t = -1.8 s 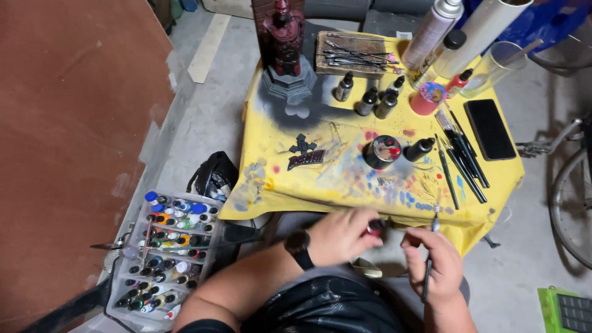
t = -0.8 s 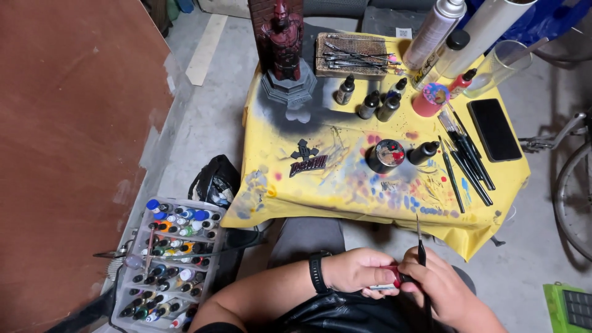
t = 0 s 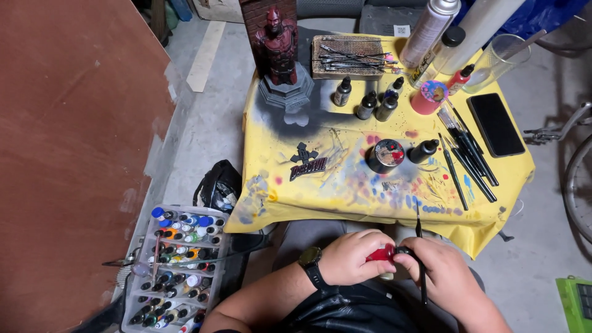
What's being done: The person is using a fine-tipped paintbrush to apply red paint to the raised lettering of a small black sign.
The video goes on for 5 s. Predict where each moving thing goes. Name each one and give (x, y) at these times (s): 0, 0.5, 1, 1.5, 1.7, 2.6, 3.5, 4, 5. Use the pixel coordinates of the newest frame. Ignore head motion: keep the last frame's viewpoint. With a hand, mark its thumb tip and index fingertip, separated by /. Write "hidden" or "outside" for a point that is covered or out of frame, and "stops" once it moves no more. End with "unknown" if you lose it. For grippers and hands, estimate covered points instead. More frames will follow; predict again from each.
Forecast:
dark red paint bottle: (378, 254) (375, 240) (371, 148) (388, 148) (390, 148) (391, 148) (378, 155) (372, 234) (384, 228)
black bottle cap: (401, 252) (440, 250) (457, 240) (462, 244) (463, 243) (465, 241) (426, 173) (419, 192) (406, 226)
fine-tipped black paintbrush: (421, 255) (469, 254) (475, 256) (480, 259) (481, 259) (483, 257) (449, 177) (430, 226) (426, 231)
left hand: (395, 268)/(392, 248) (373, 247)/(386, 236) (359, 155)/(377, 135) (369, 148)/(382, 138) (372, 148)/(385, 137) (373, 148)/(386, 138) (378, 163)/(385, 143) (380, 221)/(393, 244) (389, 238)/(397, 213)
right hand: (396, 256)/(400, 256) (436, 254)/(439, 242) (447, 246)/(455, 235) (451, 248)/(461, 237) (451, 248)/(461, 237) (453, 245)/(464, 235) (418, 175)/(423, 164) (416, 231)/(398, 226) (402, 237)/(404, 221)

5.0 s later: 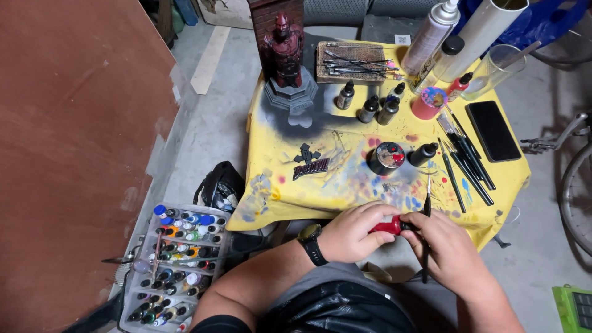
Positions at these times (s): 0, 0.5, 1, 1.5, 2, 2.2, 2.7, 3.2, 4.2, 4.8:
dark red paint bottle: (386, 227) (361, 161) (354, 128) (352, 133) stops
black bottle cap: (407, 225) (367, 155) (359, 121) stops
fine-tipped black paintbrush: (426, 231) (479, 241) (459, 180) (445, 174) (446, 175) (448, 177) (439, 190) (376, 177) (353, 177) (354, 176)
left hand: (391, 236)/(398, 213) (366, 169)/(366, 148) (356, 140)/(353, 119) (296, 145)/(301, 135) (296, 150)/(306, 142) (298, 149)/(306, 143) (301, 151)/(306, 145) (308, 157)/(313, 151) stops
right hand: (403, 236)/(405, 221) (483, 233)/(460, 210) (446, 172)/(440, 165) (432, 164)/(426, 165) (435, 166)/(427, 166) (436, 167)/(428, 167) (426, 180)/(418, 178) (362, 171)/(360, 170) (337, 171)/(338, 170) (339, 171)/(339, 170)

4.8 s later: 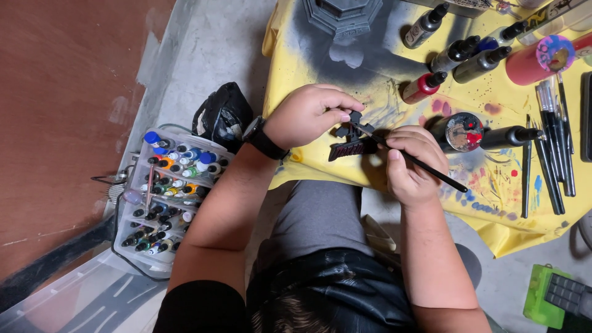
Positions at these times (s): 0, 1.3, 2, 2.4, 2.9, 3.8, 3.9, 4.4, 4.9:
fine-tipped black paintbrush: (410, 157) (416, 163) (408, 156) (409, 158) (412, 157) (533, 191) (534, 189) (430, 160) (416, 158)
right hand: (391, 146)/(390, 143) (394, 149)/(392, 146) (389, 144)/(388, 141) (390, 143)/(388, 140) (395, 143)/(392, 141) (516, 172)/(515, 170) (518, 174)/(517, 171) (414, 146)/(411, 144) (398, 147)/(398, 143)

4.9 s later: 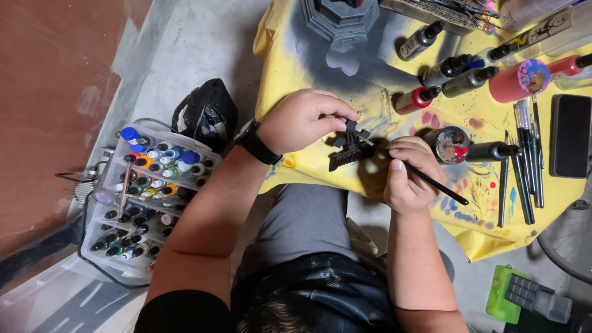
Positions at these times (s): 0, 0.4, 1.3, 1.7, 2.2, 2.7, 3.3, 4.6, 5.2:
fine-tipped black paintbrush: (411, 169) (409, 168) (411, 167) (414, 171) (414, 172) (508, 211) (514, 201) (407, 172) (411, 171)
right hand: (394, 158)/(393, 154) (393, 156)/(391, 152) (395, 155)/(392, 152) (397, 159)/(394, 156) (397, 159)/(394, 156) (488, 192)/(488, 189) (498, 183)/(495, 182) (391, 158)/(388, 154) (395, 157)/(391, 154)

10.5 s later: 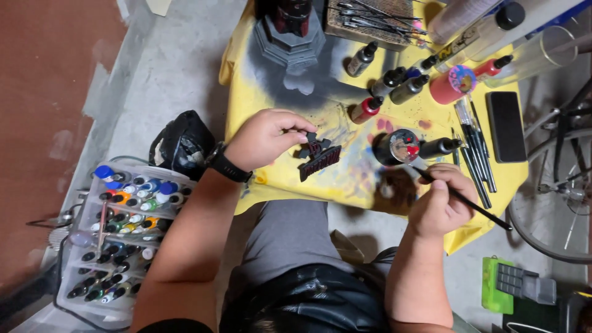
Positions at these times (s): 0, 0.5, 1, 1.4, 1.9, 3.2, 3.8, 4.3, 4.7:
fine-tipped black paintbrush: (458, 195) (378, 172) (373, 171) (373, 172) (373, 173) (370, 176) (371, 175) (371, 175) (422, 194)
right hand: (435, 177)/(433, 176) (362, 160)/(360, 159) (357, 160)/(355, 158) (358, 161)/(355, 161) (358, 159)/(355, 160) (353, 165)/(350, 165) (355, 164)/(352, 164) (356, 163)/(353, 164) (409, 179)/(405, 175)

